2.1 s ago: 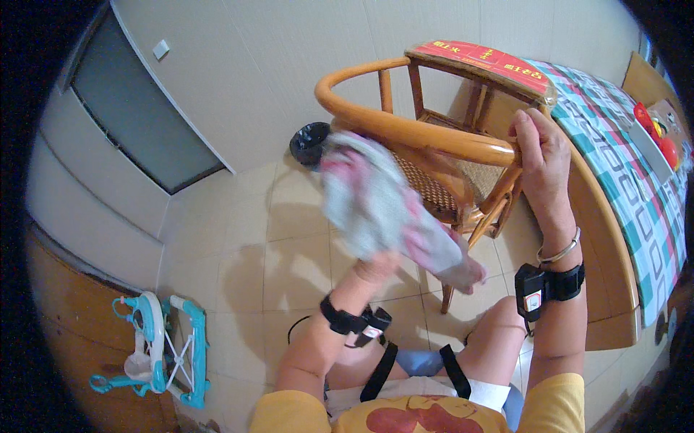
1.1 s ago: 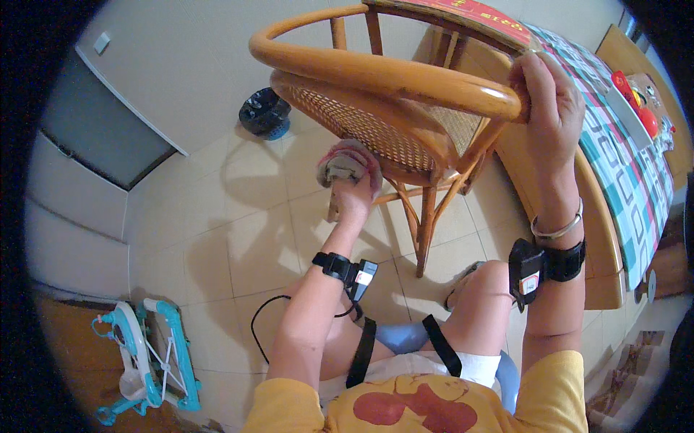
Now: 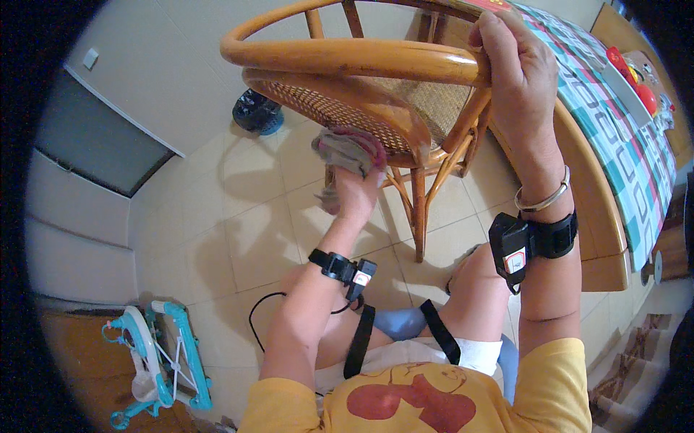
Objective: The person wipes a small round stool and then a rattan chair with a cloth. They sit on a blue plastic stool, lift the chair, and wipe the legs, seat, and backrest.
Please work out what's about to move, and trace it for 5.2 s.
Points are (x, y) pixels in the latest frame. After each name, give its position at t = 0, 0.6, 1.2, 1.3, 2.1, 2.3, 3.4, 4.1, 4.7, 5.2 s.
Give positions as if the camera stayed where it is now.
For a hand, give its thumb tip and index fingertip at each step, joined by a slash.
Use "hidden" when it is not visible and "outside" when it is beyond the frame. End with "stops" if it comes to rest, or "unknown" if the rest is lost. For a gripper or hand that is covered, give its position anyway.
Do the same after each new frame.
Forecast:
grey and pink striped cloth: (347, 154) (324, 208) (250, 168) (275, 196) (375, 209) (383, 219) (335, 188) (351, 194) (363, 196) (390, 262)
rattan high chair with red tray: (390, 108) (373, 125) (376, 123) (375, 124) (373, 126) (374, 126) (373, 124) (374, 127) (349, 131) (357, 134)
left hand: (377, 164)/(357, 144) (294, 191)/(291, 182) (212, 161)/(210, 152) (246, 179)/(243, 170) (382, 215)/(375, 201) (386, 223)/(380, 211) (322, 169)/(324, 162) (341, 180)/(344, 171) (387, 221)/(384, 207) (383, 246)/(383, 241)
right hand: (489, 15)/(486, 48) (395, 19)/(406, 58) (411, 16)/(422, 54) (410, 16)/(424, 55) (412, 18)/(423, 60) (407, 16)/(416, 54) (437, 32)/(431, 48) (413, 22)/(419, 52) (326, 38)/(351, 59) (326, 45)/(348, 33)

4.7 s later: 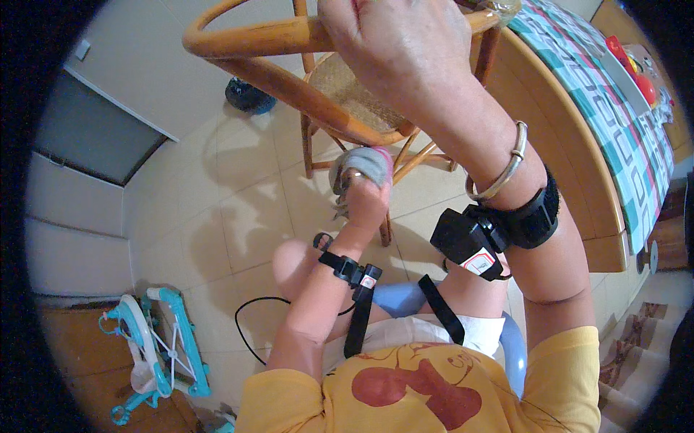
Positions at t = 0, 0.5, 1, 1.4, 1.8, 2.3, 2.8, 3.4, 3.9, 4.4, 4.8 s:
grey and pink striped cloth: (360, 169) (387, 236) (395, 232) (424, 173) (399, 164) (391, 168) (422, 193) (369, 218) (465, 140) (457, 118) (389, 153)
rattan high chair with red tray: (347, 97) (356, 98) (376, 90) (376, 90) (372, 91) (367, 91) (350, 97) (352, 96) (354, 98) (341, 94) (298, 93)
left hand: (385, 194)/(381, 180) (380, 219)/(380, 215) (401, 240)/(399, 219) (157, 84)/(155, 56) outside outside (147, 27)/(162, 18) (115, 46)/(132, 34) (124, 43)/(137, 31) (184, 70)/(155, 47) (123, 101)/(115, 99)
right hand: outside/(354, 16) outside (419, 207)/(388, 215) (426, 162)/(423, 148) (393, 167)/(404, 148) (401, 177)/(401, 154) (415, 201)/(427, 194) (376, 219)/(382, 215) (475, 130)/(480, 129) (464, 99)/(451, 95) (376, 138)/(365, 132)

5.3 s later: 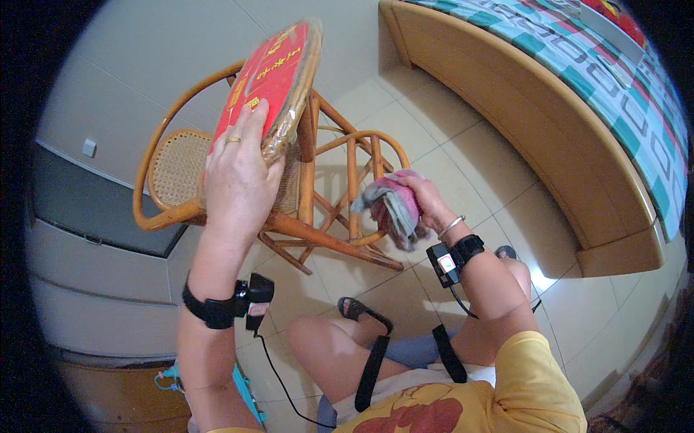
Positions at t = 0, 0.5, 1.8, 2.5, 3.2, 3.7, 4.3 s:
grey and pink striped cloth: (393, 204) (440, 177) (424, 239) (396, 90) (396, 166) (339, 261) (230, 277)
rattan high chair with red tray: (276, 179) (285, 201) (309, 166) (294, 146) (300, 152) (316, 173) (305, 151)
left hand: (275, 158)/(258, 104) (246, 311)/(232, 272) (172, 179)/(179, 164) (171, 204)/(166, 177) (153, 222)/(148, 199) (141, 236)/(147, 226) (183, 267)/(174, 242)
right hand: (396, 177)/(390, 176) (414, 186)/(422, 171) (408, 226)/(418, 225) (385, 86)/(385, 74) (380, 168)/(371, 156) (328, 282)/(320, 247) (263, 341)/(199, 320)

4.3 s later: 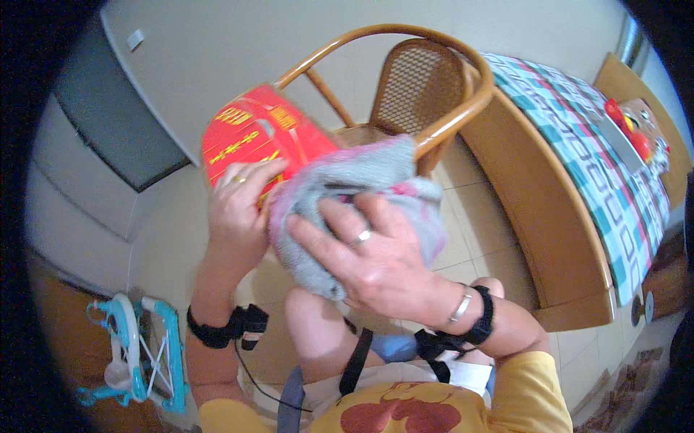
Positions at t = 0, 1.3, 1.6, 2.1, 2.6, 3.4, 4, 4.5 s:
grey and pink striped cloth: (352, 200) (453, 120) (451, 130) (416, 133) (473, 81) (424, 194) (428, 200) (408, 231)
rattan high chair with red tray: (363, 146) (380, 162) (370, 171) (370, 129) (369, 148) (366, 150) (365, 155) (367, 158)
left hand: (281, 180)/(278, 156) (233, 203)/(194, 172) (226, 195)/(207, 155) (217, 141)/(218, 120) (215, 144)/(219, 125) (208, 141)/(215, 127) (239, 118)/(239, 118) (236, 120)/(235, 118)
right hand: (337, 268)/(309, 225) (426, 116)/(452, 101) (431, 137)/(460, 119) (344, 168)/(346, 137) (462, 64)/(463, 57) (420, 184)/(419, 173) (414, 215)/(417, 214) (409, 221)/(402, 209)

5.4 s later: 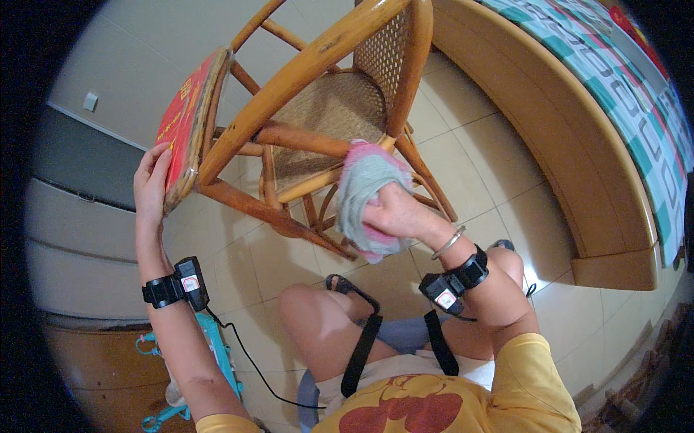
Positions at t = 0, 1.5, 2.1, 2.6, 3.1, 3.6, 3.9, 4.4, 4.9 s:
grey and pink striped cloth: (369, 195) (324, 170) (320, 125) (296, 185) (315, 166) (299, 180) (294, 188) (292, 201) (305, 196)
rattan high chair with red tray: (320, 130) (302, 136) (287, 137) (297, 128) (293, 134) (297, 121) (291, 122) (288, 135) (306, 137)
right hand: (355, 211)/(347, 189) (306, 169)/(304, 141) (286, 177)/(277, 148) (274, 212)/(266, 187) (290, 198)/(290, 177) (275, 208)/(271, 187) (282, 206)/(276, 182) (276, 225)/(265, 201) (290, 213)/(290, 202)

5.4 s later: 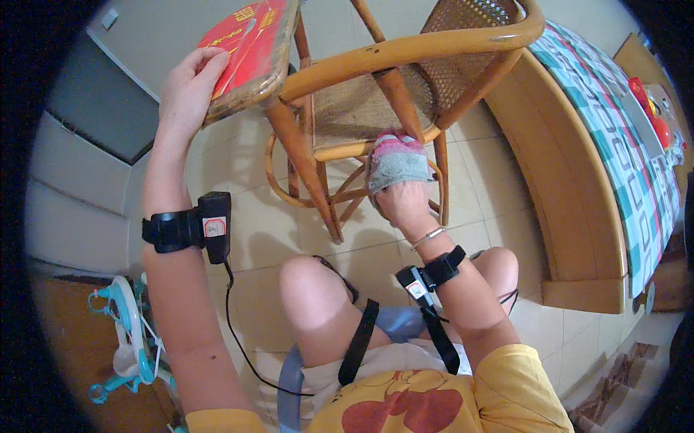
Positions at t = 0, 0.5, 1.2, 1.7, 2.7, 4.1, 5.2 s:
grey and pink striped cloth: (397, 162) (351, 167) (335, 130) (376, 144) (434, 178) (438, 163) (413, 187)
left hand: (224, 52)/(224, 56) (225, 53)/(224, 57) (222, 53)/(223, 56) (224, 53)/(223, 59) (210, 56)/(213, 58) (196, 60)/(200, 61) (196, 58)/(199, 58)
right hand: (376, 174)/(378, 156) (335, 190)/(332, 176) (332, 165)/(328, 158) (371, 168)/(369, 159) (418, 188)/(422, 182) (432, 181)/(436, 167) (415, 203)/(421, 187)

